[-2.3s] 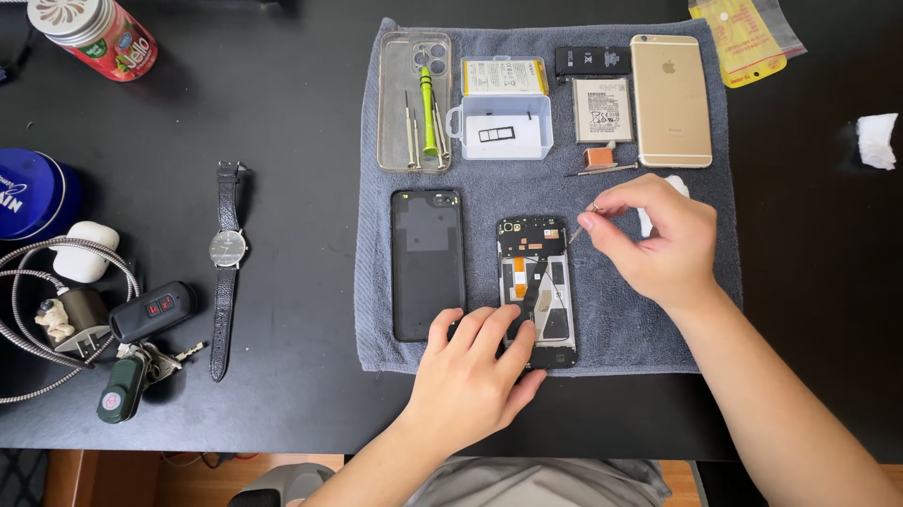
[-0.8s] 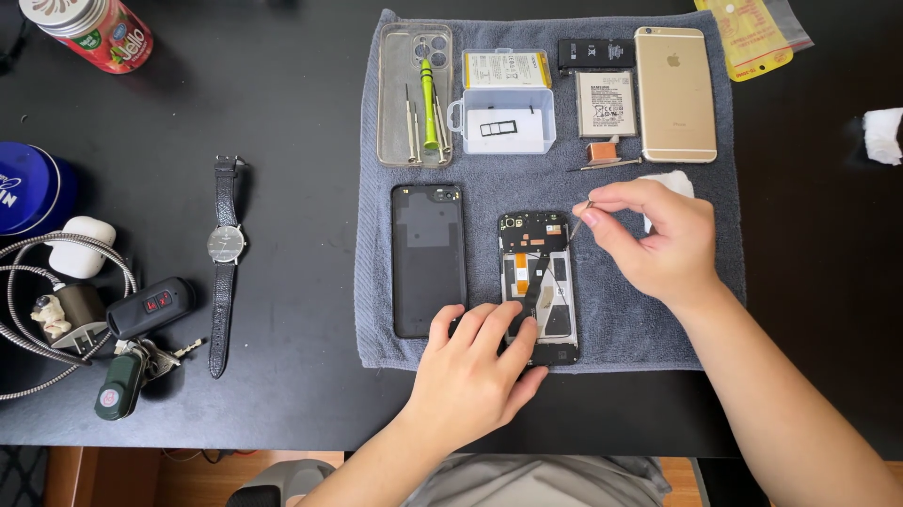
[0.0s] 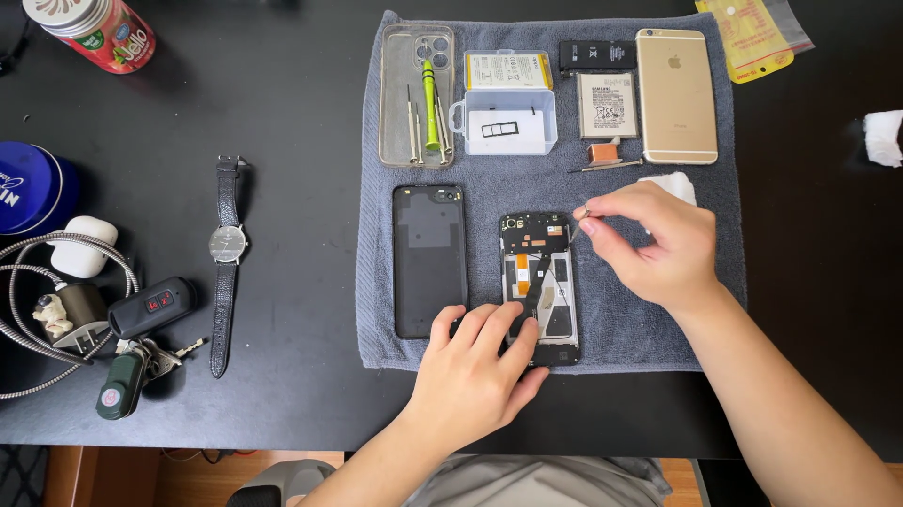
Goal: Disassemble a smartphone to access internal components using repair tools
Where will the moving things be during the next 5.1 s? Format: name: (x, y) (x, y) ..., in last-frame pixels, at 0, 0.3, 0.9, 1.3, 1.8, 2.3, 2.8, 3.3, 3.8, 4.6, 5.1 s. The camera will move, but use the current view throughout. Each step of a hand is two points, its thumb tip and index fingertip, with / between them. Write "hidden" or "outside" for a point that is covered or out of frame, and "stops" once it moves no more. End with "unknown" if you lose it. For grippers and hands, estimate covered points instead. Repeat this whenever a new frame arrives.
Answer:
small silver precision screwdriver: (580, 227) (581, 225) (578, 229) (579, 231) (581, 228) (581, 228) (581, 228) (581, 226) (580, 226) (613, 198) (613, 196)
left hand: (543, 366)/(530, 328) (543, 366)/(530, 328) (542, 365)/(530, 328) (542, 365)/(530, 328) (542, 366)/(530, 327) (542, 365)/(530, 328) (542, 365)/(530, 328) (542, 365)/(530, 328) (540, 366)/(529, 328) (552, 246)/(562, 244) (571, 243)/(578, 250)
right hand: (586, 215)/(590, 210) (586, 214)/(594, 208) (580, 218)/(591, 213) (589, 220)/(589, 220) (589, 220)/(591, 215) (586, 217)/(593, 213) (585, 214)/(596, 215) (585, 212)/(597, 211) (584, 211)/(596, 207) (616, 189)/(635, 169) (619, 184)/(641, 164)

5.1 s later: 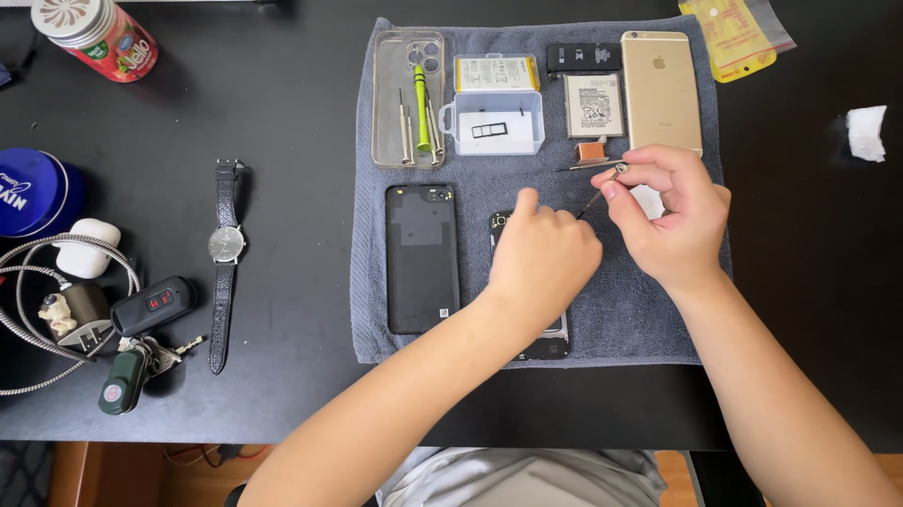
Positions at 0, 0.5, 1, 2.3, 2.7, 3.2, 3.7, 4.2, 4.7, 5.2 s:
small silver precision screwdriver: (600, 192) (603, 189) (602, 189) (607, 188) (609, 187) (606, 192) (606, 191) (595, 197) (548, 221) (573, 197)
left hand: (562, 240)/(569, 246) (558, 239)/(568, 255) (564, 245)/(578, 252) (563, 245)/(571, 255) (567, 245)/(571, 239) (485, 145)/(495, 132) (466, 105)/(478, 106) (495, 280)/(497, 268) (535, 350)/(523, 337) (539, 357)/(516, 349)
right hand: (606, 181)/(626, 161) (608, 180)/(627, 161) (605, 181)/(624, 163) (613, 181)/(637, 160) (614, 180)/(637, 160) (612, 181)/(634, 163) (614, 182)/(632, 162) (603, 184)/(615, 171) (555, 210)/(562, 205) (581, 185)/(592, 177)

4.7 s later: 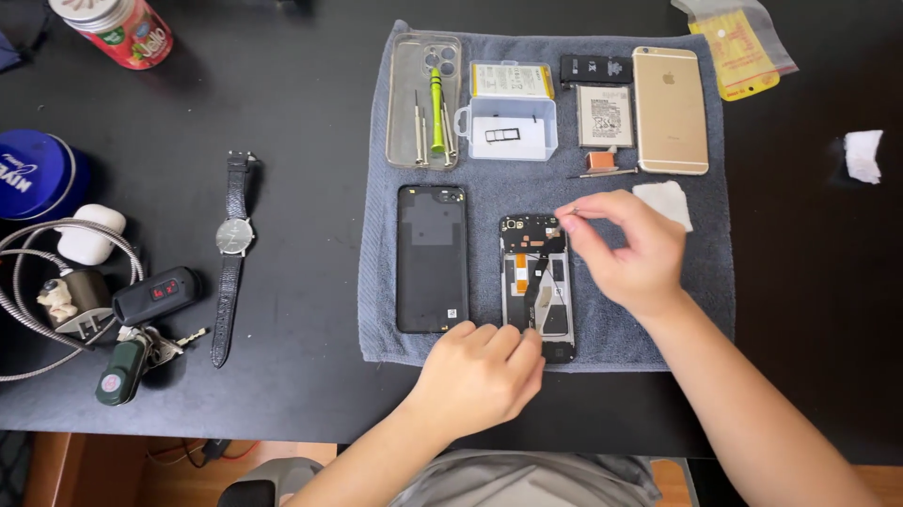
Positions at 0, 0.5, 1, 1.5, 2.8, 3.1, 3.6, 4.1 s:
small silver precision screwdriver: (560, 225) (585, 204) (560, 228) (556, 228) stops
left hand: (541, 353)/(530, 340) (545, 360)/(522, 352) stops
right hand: (567, 215)/(575, 210) (593, 192)/(604, 184) (566, 220)/(574, 215) (562, 218)/(569, 214) (558, 221)/(573, 216) (558, 224)/(575, 215) (563, 225)/(569, 213) (555, 224)/(564, 212)

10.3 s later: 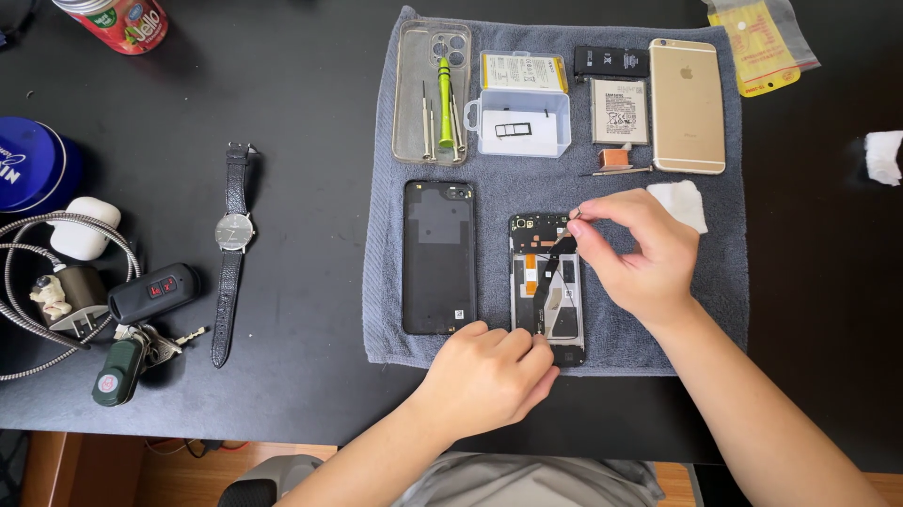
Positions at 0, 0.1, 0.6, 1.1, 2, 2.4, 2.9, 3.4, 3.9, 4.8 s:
small silver precision screwdriver: (567, 228) (568, 227) (569, 227) (568, 230) (592, 214) (575, 226) (572, 228) (566, 235) (567, 236) (548, 236)
right hand: (577, 218)/(585, 213) (577, 217)/(586, 210) (578, 212)/(583, 212) (574, 218)/(590, 213) (601, 206)/(617, 190) (585, 213)/(589, 204) (581, 215)/(586, 205) (569, 226)/(578, 225) (569, 225)/(583, 225) (553, 231)/(569, 226)

